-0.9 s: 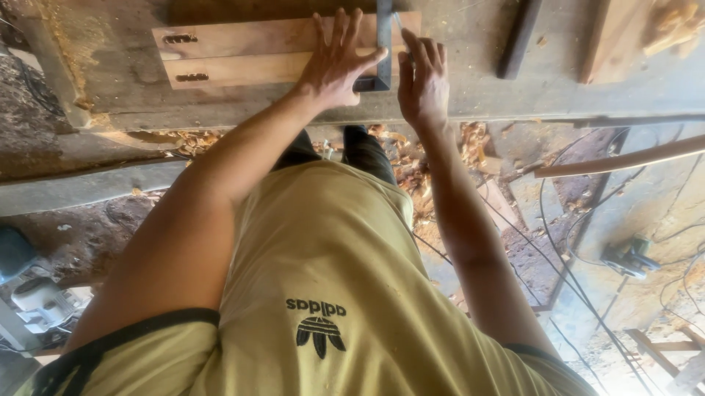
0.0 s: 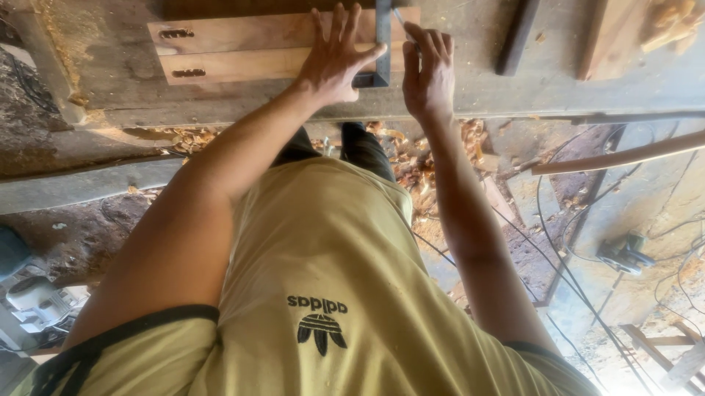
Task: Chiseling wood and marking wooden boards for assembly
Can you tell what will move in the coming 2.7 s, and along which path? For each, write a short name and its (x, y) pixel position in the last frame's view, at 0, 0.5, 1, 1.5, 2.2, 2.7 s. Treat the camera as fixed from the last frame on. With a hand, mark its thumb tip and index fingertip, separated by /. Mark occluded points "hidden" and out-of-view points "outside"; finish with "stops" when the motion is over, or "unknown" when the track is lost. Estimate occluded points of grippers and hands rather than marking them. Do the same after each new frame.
wooden board with mortise: (284, 32) (284, 32) (286, 30) outside hidden hidden
metal try square with dark handle: (382, 46) (382, 46) (384, 35) (462, 49) (484, 147) (397, 133)
thin marking pencil: (401, 22) (416, 94) hidden hidden hidden hidden
left hand: (356, 88)/(389, 40) (353, 91)/(385, 44) (367, 79)/(346, 15) (341, 22)/outside (312, 93)/(316, 44) (362, 75)/(357, 81)
right hand: (411, 44)/(406, 31) (411, 95)/(406, 95) (382, 76)/(376, 91) (450, 113)/(440, 131) (456, 162)/(468, 150) (398, 105)/(397, 122)

